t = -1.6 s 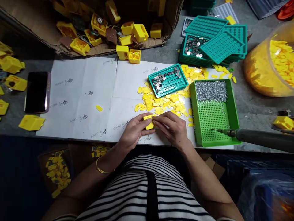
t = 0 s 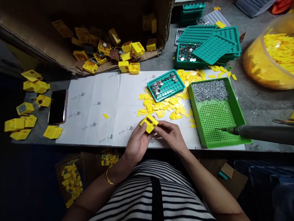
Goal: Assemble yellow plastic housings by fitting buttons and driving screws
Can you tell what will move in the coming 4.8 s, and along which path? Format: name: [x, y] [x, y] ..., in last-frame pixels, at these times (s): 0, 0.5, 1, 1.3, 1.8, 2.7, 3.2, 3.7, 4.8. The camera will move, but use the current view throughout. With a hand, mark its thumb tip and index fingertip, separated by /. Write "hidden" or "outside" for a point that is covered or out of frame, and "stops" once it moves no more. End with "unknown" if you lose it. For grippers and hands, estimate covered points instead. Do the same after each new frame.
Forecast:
yellow plastic housing: [149, 123] [153, 132] [150, 138] [152, 135] [158, 128] [156, 128] [155, 131] [181, 146] [184, 142]
grey electric screwdriver: [266, 133] [266, 133] [266, 133] [266, 133] [266, 133] [266, 133] [266, 133] outside outside
small yellow battery cover: hidden hidden hidden [160, 112] [165, 127] [159, 126] [158, 129] [184, 145] [187, 141]
left hand: [147, 121]/[151, 118] [154, 133]/[155, 128] [154, 139]/[150, 128] [155, 136]/[151, 127] [158, 129]/[157, 121] [159, 129]/[156, 121] [157, 128]/[156, 123] [180, 139]/[181, 138] [186, 137]/[185, 137]
right hand: [153, 129]/[151, 125] [159, 133]/[156, 126] [157, 115]/[159, 114] [161, 113]/[160, 113] [164, 125]/[166, 124] [159, 129]/[162, 129] [163, 135]/[163, 135] [271, 136]/[272, 112] [267, 103]/[248, 98]

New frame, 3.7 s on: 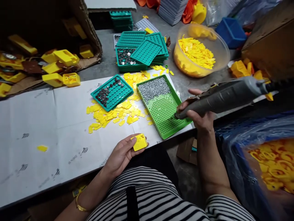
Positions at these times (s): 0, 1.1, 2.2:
yellow plastic housing: [140, 142] [143, 137] [140, 136]
grey electric screwdriver: [223, 98] [212, 80] [181, 119]
small yellow battery cover: [142, 140] [146, 135] [143, 134]
left hand: [136, 137]/[140, 134] [143, 132]/[145, 131] [140, 129]/[144, 128]
right hand: [186, 112]/[187, 92] [176, 86]/[171, 85] [169, 130]/[155, 116]

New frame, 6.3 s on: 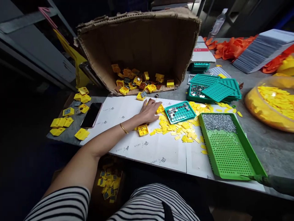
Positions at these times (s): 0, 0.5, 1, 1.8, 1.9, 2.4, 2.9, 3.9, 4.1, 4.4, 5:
yellow plastic housing: [159, 109] [151, 94] [138, 102] [152, 141] [158, 153] [155, 159] [157, 158] [164, 161] [164, 159] [165, 160] [165, 162]
circuit board with wired speaker: hidden hidden hidden [161, 147] [161, 147] [162, 148] [162, 146] [165, 148] [169, 148] [170, 150] [166, 149]
left hand: [159, 115]/[162, 104] [151, 98]/[151, 92] [134, 102]/[138, 101] [149, 149]/[156, 133] [154, 160]/[164, 147] [153, 167]/[153, 147] [158, 166]/[158, 148] [165, 162]/[165, 151] [165, 162]/[167, 150] [166, 164]/[166, 151] [165, 166]/[165, 153]

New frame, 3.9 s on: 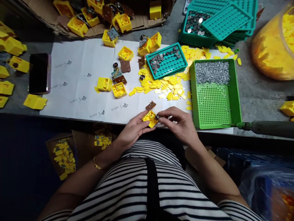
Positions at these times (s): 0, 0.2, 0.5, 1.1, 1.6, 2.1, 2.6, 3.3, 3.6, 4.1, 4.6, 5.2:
yellow plastic housing: [150, 118] [150, 117] [151, 117] [149, 119] [148, 125] [148, 131] [147, 124] [149, 120] [150, 120] [151, 119] [152, 122] [153, 120]
circuit board with wired speaker: [151, 106] [156, 106] [157, 108] [152, 107] [155, 111] [158, 114] [156, 111] [148, 128] [150, 129] [150, 130] [150, 132] [152, 126]
left hand: [150, 120]/[152, 109] [150, 119]/[153, 108] [151, 121]/[153, 109] [150, 123]/[151, 111] [156, 127]/[152, 117] [155, 121]/[154, 123] [152, 118]/[152, 115] [146, 115]/[150, 110] [147, 115]/[149, 111] [146, 115]/[149, 109] [147, 115]/[152, 110] [148, 117]/[153, 109]
right hand: [160, 117]/[158, 113] [154, 122]/[152, 118] [154, 123]/[153, 121] [160, 125]/[155, 121] [155, 118]/[153, 104] [159, 112]/[153, 110] [154, 114]/[153, 102] [156, 129]/[151, 128] [157, 128]/[154, 127] [157, 129]/[152, 130] [158, 132]/[153, 133] [159, 129]/[153, 121]

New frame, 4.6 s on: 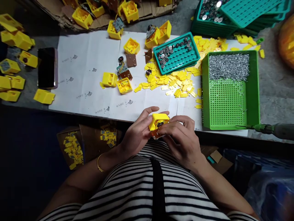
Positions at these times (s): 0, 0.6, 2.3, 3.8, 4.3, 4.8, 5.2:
yellow plastic housing: [159, 121] [160, 120] [175, 113] [191, 121] [193, 119] stops
grey electric screwdriver: [280, 131] [280, 131] outside hidden outside outside outside
circuit board with wired speaker: [156, 132] [159, 125] [175, 113] [191, 121] [193, 119] stops
left hand: [153, 114]/[159, 109] [155, 116]/[161, 108] [177, 112]/[177, 107] [193, 118]/[193, 115] [197, 117]/[197, 114] [197, 116]/[199, 115] [199, 116]/[201, 116]
right hand: [165, 132]/[160, 133] [166, 129]/[160, 120] outside unknown

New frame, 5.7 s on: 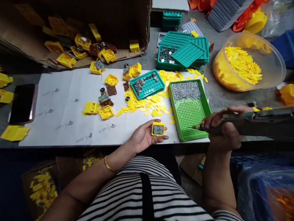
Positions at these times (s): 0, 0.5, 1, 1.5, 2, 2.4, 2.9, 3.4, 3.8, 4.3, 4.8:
yellow plastic housing: [158, 129] [150, 134] [137, 129] [137, 130] [133, 127] [128, 118] [129, 116] [130, 117] [128, 115] [127, 116] [131, 119]
silver button cell: hidden hidden hidden hidden [140, 91] [132, 111] [133, 114] [133, 116] [131, 113] hidden hidden
left hand: [156, 120]/[162, 121] [149, 136]/[152, 123] [137, 134]/[139, 120] [137, 130]/[139, 120] [133, 126]/[136, 117] [129, 116]/[126, 110] [132, 117]/[127, 112] [130, 117]/[129, 111] [127, 113]/[128, 108] [129, 113]/[130, 107] [131, 117]/[133, 110]

